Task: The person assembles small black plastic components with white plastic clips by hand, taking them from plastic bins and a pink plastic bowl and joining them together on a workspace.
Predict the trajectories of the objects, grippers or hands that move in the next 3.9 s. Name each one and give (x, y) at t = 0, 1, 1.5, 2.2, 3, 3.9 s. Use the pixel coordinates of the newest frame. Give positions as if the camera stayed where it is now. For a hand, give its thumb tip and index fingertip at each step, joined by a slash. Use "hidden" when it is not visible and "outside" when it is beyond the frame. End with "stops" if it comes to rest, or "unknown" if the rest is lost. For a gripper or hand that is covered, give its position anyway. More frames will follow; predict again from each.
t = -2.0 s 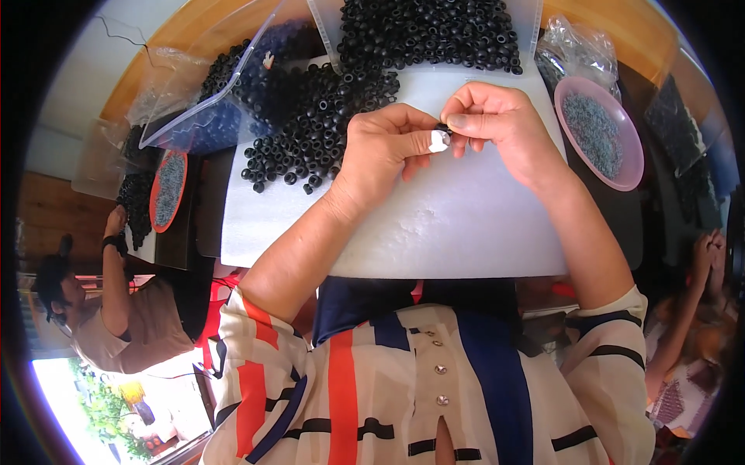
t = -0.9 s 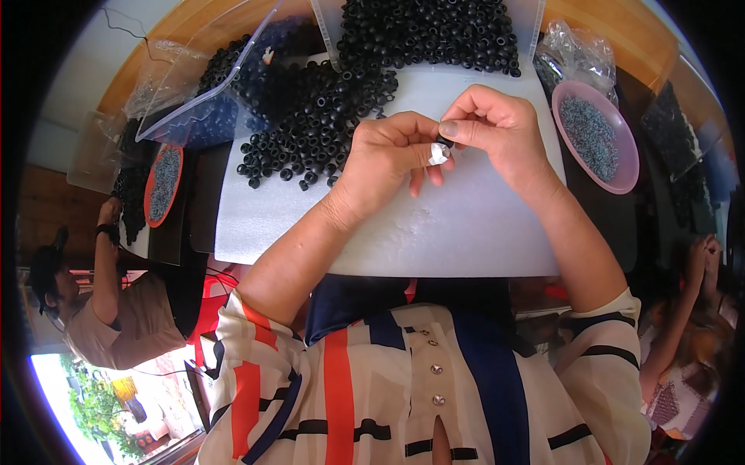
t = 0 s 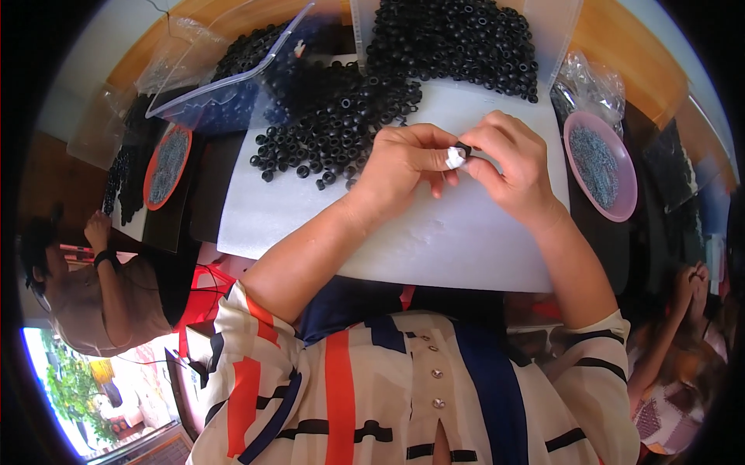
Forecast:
round black plastic bead: (462, 150) (495, 212) (479, 183) (452, 140) (448, 137) (444, 136)
small black plastic plunger: hidden hidden (427, 124) (455, 123) (451, 128) (448, 126)
left hand: (453, 149)/(460, 148) (489, 218)/(489, 216) (473, 192)/(475, 193) (444, 148)/(451, 146) (444, 141)/(448, 138) (440, 141)/(441, 140)
right hand: (473, 158)/(475, 148) (415, 125)/(414, 119) (431, 126)/(432, 125) (462, 122)/(462, 122) (458, 130)/(459, 127) (457, 129)/(457, 126)

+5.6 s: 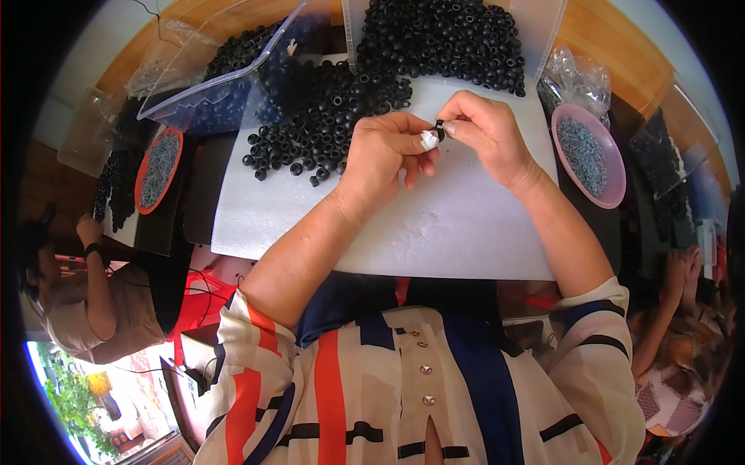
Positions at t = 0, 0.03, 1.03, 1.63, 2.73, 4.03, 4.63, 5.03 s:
right hand: (450, 127)/(452, 124) (450, 126)/(453, 123) (435, 146)/(453, 136) (436, 159)/(452, 138) (433, 155)/(458, 143) (446, 145)/(445, 142) stops

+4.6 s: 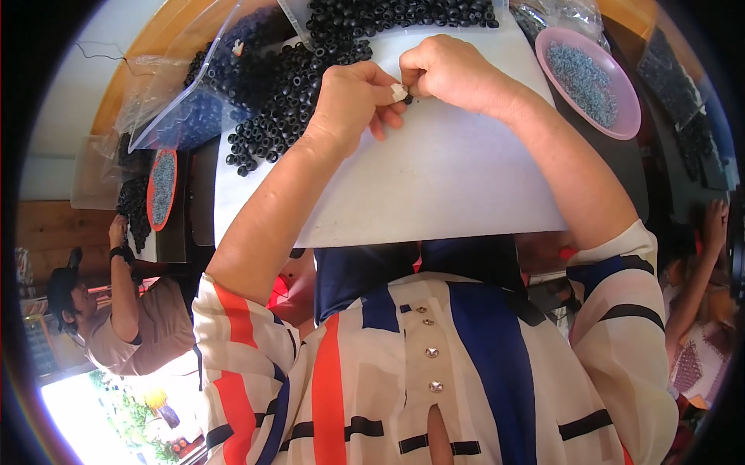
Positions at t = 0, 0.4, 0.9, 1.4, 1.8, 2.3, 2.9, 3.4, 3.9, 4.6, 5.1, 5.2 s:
round black plastic bead: hidden hidden hidden hidden hidden hidden hidden (324, 148) (340, 158) (336, 151) (395, 98) (402, 93)
left hand: (398, 90)/(398, 93) (399, 94)/(397, 97) (387, 99)/(394, 99) (392, 93)/(401, 90) (391, 78)/(383, 63) (279, 20)/(267, 10) (303, 166)/(306, 156) (315, 158)/(316, 149) (327, 172)/(336, 158) (331, 163)/(325, 157) (384, 100)/(397, 105) (389, 98)/(403, 103)
right hand: (422, 89)/(420, 87) (425, 92)/(420, 89) (408, 80)/(408, 88) (408, 71)/(414, 78) (414, 46)/(411, 46) (465, 3)/(462, 2) (454, 43)/(447, 42) (461, 43)/(459, 42) (464, 46)/(465, 41) (457, 55)/(461, 49) (407, 72)/(412, 71) (402, 77)/(405, 76)

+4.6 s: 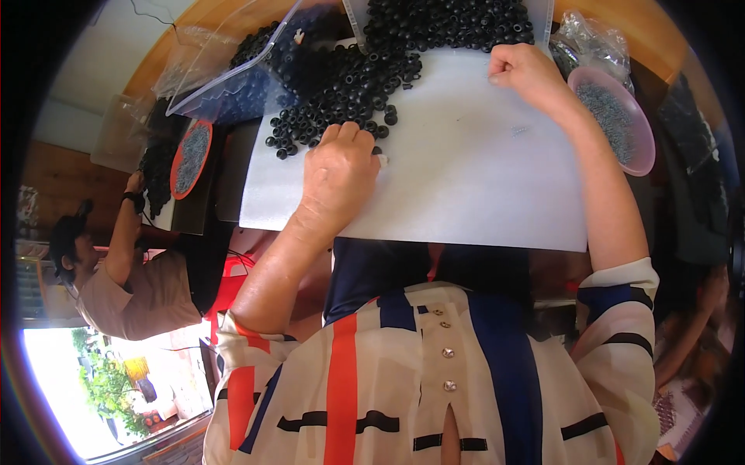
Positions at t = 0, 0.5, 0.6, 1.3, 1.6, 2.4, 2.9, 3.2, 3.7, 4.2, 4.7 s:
round black plastic bead: (376, 151) (441, 110) (447, 107) (440, 115) (447, 120) (433, 110) (435, 108) (428, 116) (433, 158) (443, 173) (447, 180)
left hand: (369, 161)/(365, 155) (432, 110)/(441, 117) (436, 109)/(447, 116) (430, 117)/(440, 121) (438, 124)/(446, 122) (425, 116)/(445, 117) (422, 114)/(442, 112) (409, 120)/(424, 118) (425, 163)/(428, 160) (428, 188)/(436, 173) (433, 193)/(444, 179)
right hand: (497, 81)/(501, 76) (457, 89)/(460, 89) (452, 92)/(454, 92) (457, 105)/(464, 101) (456, 109)/(465, 105) (446, 117)/(452, 97) (446, 114)/(439, 96) (441, 127)/(424, 110) (455, 161)/(437, 147) (399, 128)/(391, 125) (395, 131)/(393, 131)

